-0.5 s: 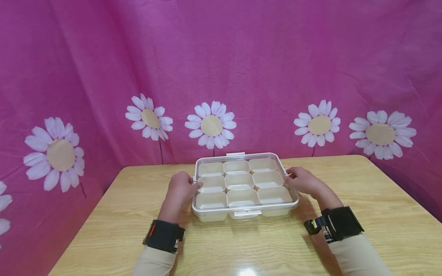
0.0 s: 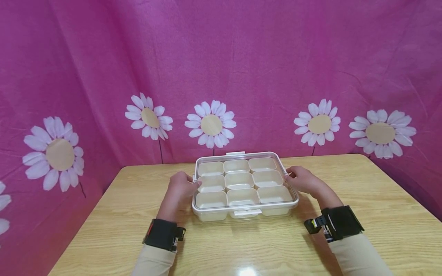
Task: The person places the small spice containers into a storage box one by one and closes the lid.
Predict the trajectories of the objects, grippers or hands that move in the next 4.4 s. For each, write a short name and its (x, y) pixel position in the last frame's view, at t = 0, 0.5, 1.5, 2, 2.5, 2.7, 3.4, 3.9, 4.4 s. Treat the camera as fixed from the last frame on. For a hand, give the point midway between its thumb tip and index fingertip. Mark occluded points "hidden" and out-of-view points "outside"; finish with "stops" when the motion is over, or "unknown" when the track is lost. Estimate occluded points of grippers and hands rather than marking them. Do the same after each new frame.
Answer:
left hand: (201, 182) (203, 181) (235, 208) (236, 208) (236, 208) (237, 208) (238, 214) (238, 219) (239, 220)
right hand: (285, 174) (285, 175) (257, 205) (254, 206) (253, 207) (253, 207) (254, 214) (252, 219) (249, 203)

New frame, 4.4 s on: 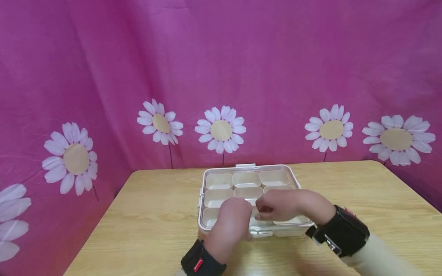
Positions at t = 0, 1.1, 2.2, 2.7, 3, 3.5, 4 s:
clear-lidded storage box with beige compartments: (251, 198) (251, 198) (250, 198) (250, 199) (249, 194) (246, 184) hidden
left hand: (250, 226) (248, 224) (247, 223) (247, 225) (246, 220) (244, 201) unknown
right hand: (260, 209) (241, 175) (242, 169) (245, 176) unknown

